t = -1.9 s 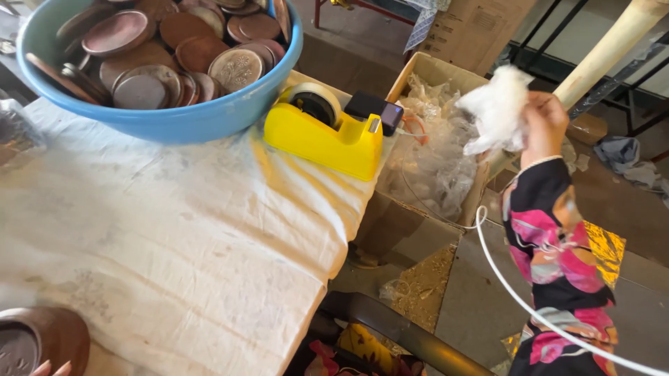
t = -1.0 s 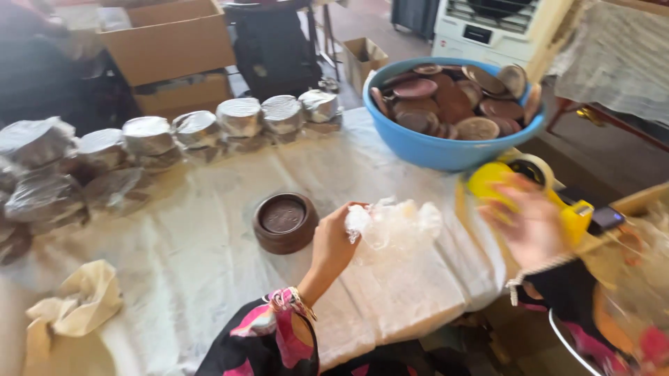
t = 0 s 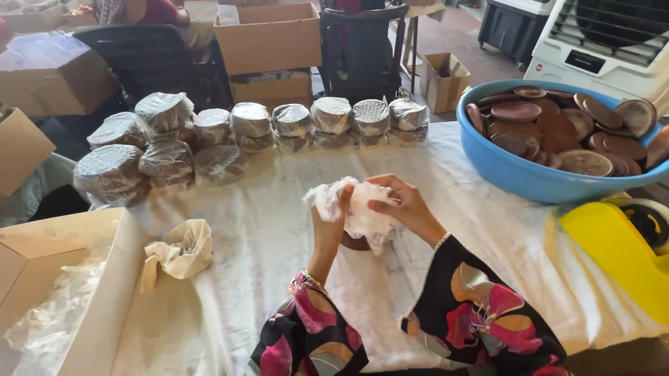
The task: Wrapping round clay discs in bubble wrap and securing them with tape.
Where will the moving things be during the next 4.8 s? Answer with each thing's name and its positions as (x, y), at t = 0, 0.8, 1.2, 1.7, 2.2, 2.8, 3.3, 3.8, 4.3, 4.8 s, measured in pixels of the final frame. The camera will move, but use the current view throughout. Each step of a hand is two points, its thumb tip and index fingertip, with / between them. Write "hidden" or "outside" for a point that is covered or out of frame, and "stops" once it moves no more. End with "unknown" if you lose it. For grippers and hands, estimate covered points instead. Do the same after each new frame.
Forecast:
crumpled white plastic wrap scraps: (355, 209) (334, 210) (334, 209) (372, 201) (393, 202) (530, 342) hidden hidden hidden hidden
left hand: (350, 187)/(350, 184) (296, 189)/(305, 183) (303, 177)/(318, 188) (344, 193)/(343, 194) (399, 237)/(398, 214) (421, 250)/(422, 236) (418, 256)/(417, 244) (410, 256)/(412, 245) (418, 265)/(427, 250) (413, 268)/(424, 258)
right hand: (370, 204)/(370, 183) (428, 174)/(420, 170) (423, 170)/(411, 165) (398, 188)/(398, 182) (406, 208)/(412, 180) (546, 337)/(541, 332) unknown

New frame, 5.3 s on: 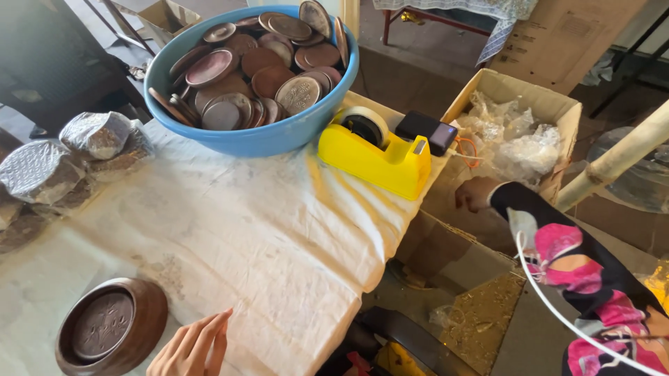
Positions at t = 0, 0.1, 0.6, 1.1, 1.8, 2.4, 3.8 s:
clear bubble wrap sheet: hidden hidden (563, 166) (539, 117) (260, 324) (192, 324) (130, 300)
left hand: (220, 323)/(224, 310) (222, 323)/(226, 308) (230, 323)/(233, 305) (230, 324)/(231, 306) (222, 347)/(209, 326) (134, 323)/(147, 314) outside/(13, 348)
right hand: (475, 210)/(460, 206) (487, 205)/(472, 199) (577, 159)/(565, 155) (591, 93)/(572, 84) (293, 226)/(283, 213) unknown

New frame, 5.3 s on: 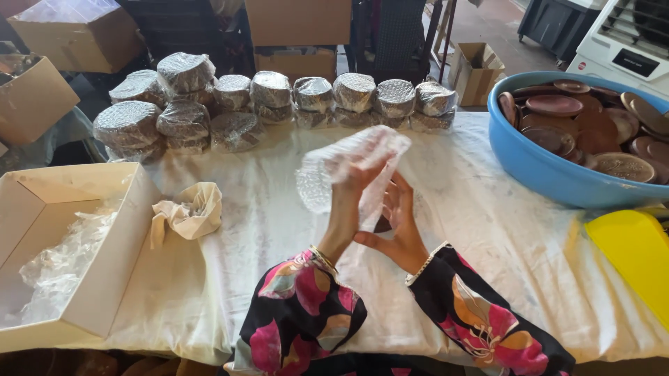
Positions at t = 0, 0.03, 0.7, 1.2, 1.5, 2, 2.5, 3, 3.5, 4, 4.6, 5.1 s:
clear bubble wrap sheet: (350, 170) (351, 173) (390, 199) (391, 206) (391, 215) (398, 217) (388, 220) (385, 220) (386, 216) (371, 217) stops
left hand: (356, 165)/(377, 146) (363, 170)/(383, 149) (356, 159)/(329, 132) (332, 160)/(337, 152) (322, 157)/(332, 157) (348, 178)/(350, 164) (334, 158)/(338, 158) (329, 155)/(332, 156) (333, 157)/(330, 162) (352, 164)/(336, 153) (349, 164)/(335, 150) (355, 172)/(336, 148)
right hand: (358, 240)/(394, 172) (360, 238)/(394, 172) (425, 174)/(411, 165) (446, 169)/(425, 167) (454, 170)/(444, 159) (448, 168)/(440, 169) (439, 173)/(431, 174) (439, 174)/(428, 177) (443, 164)/(443, 151) (360, 164)/(358, 150) (360, 174)/(365, 172) (368, 170)/(370, 166)

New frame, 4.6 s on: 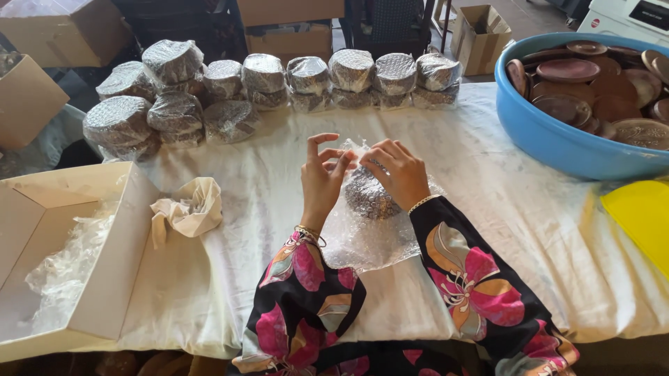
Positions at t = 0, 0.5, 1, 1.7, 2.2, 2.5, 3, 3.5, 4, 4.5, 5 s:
round brown clay dish: (374, 190) (374, 190) (374, 190) (374, 190) (374, 190) (374, 190) (374, 190) (374, 190) (374, 190) (385, 187) (426, 150)
clear bubble wrap sheet: (374, 209) (375, 209) (373, 209) (371, 210) (370, 203) (367, 204) (379, 211) (377, 215) (349, 196) (330, 187) (321, 192)
left hand: (351, 152)/(336, 138) (358, 161)/(336, 136) (366, 168)/(346, 143) (365, 174)/(355, 155) (328, 154)/(323, 146) (315, 157)/(310, 148) (325, 155)/(297, 145) (373, 204)/(344, 169) (342, 192)/(320, 167) (371, 203)/(351, 168) (384, 221)/(368, 178)
right hand: (363, 163)/(368, 160) (372, 158)/(374, 154) (372, 154)/(378, 154) (384, 143)/(385, 143) (389, 163)/(404, 141) (402, 166)/(405, 164) (414, 156)/(415, 145) (424, 166)/(415, 162) (423, 222)/(411, 168) (390, 224)/(395, 166) (423, 186)/(443, 144)

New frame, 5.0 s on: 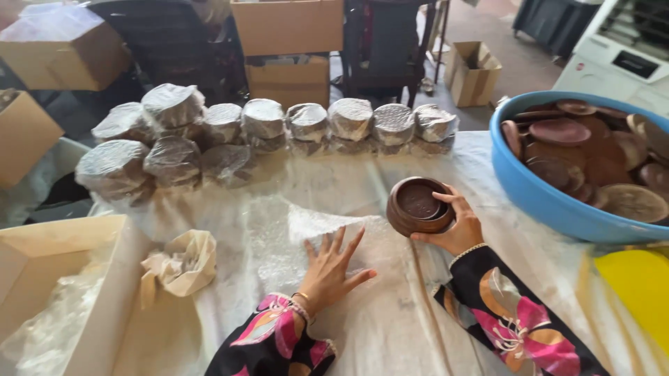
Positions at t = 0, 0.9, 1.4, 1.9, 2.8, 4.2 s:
round brown clay dish: (420, 207) (378, 231) (377, 240) (374, 248) (323, 211) (379, 239)
clear bubble wrap sheet: (311, 242) (322, 252) (311, 248) (311, 248) (370, 271) (370, 251)
left hand: (376, 272)/(361, 225) (396, 294)/(382, 261) (370, 256)/(347, 215) (369, 266)/(383, 250) (334, 224)/(304, 209) (376, 231)/(370, 231)
right hand: (416, 235)/(437, 194) (388, 267)/(396, 213) (390, 277)/(393, 223) (392, 282)/(390, 218) (403, 245)/(400, 217) (415, 231)/(415, 208)

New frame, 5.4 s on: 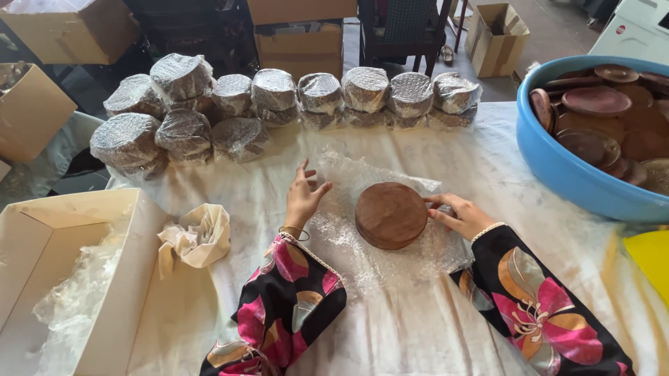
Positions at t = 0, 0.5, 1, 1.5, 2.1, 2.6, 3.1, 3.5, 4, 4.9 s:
left hand: (332, 185)/(304, 160) (332, 170)/(329, 168) (373, 187)/(368, 185) (415, 243)/(395, 196) (412, 245)/(397, 208) (410, 242)/(395, 207) (411, 244)/(395, 208) (411, 244)/(396, 208) (411, 241)/(399, 207) (384, 222)/(379, 216)
right hand: (432, 213)/(426, 199) (429, 218)/(425, 205) (428, 214)/(423, 188) (427, 207)/(423, 191) (432, 209)/(422, 198) (484, 251)/(439, 230) (455, 250)/(445, 244) (437, 225)/(438, 220) (422, 216)/(422, 212) (411, 208)/(415, 206)

